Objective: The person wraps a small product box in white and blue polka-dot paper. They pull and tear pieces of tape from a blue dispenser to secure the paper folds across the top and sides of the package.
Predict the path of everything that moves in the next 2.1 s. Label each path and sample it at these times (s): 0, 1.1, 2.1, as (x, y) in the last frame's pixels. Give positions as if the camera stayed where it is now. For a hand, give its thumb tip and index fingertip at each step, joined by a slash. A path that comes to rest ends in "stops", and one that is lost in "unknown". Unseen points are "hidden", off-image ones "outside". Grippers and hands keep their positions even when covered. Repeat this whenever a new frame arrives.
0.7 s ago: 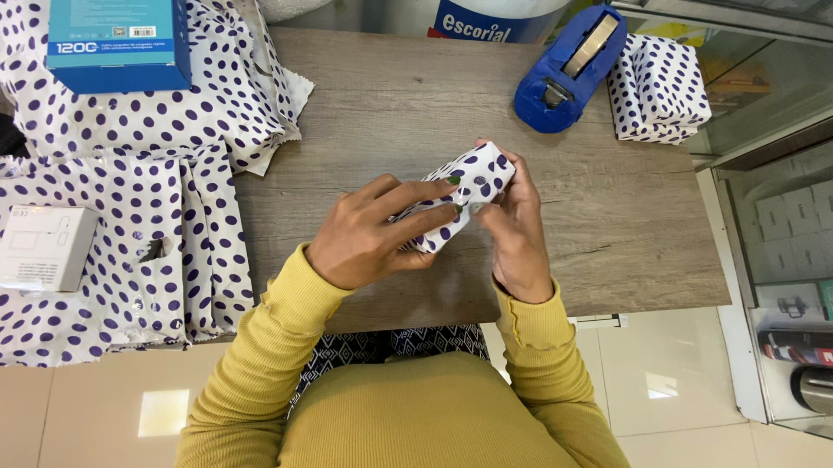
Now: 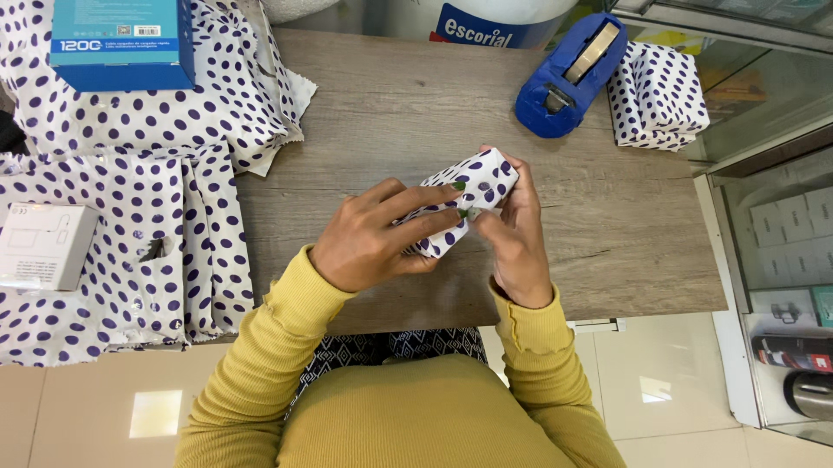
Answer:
box wrapped in polka-dot paper: (459, 200) (452, 200) (460, 126)
left hand: (443, 240)/(462, 217) (428, 234)/(448, 215) (472, 232)/(438, 130)
right hand: (468, 222)/(480, 152) (468, 202)/(471, 151) (438, 188)/(464, 134)

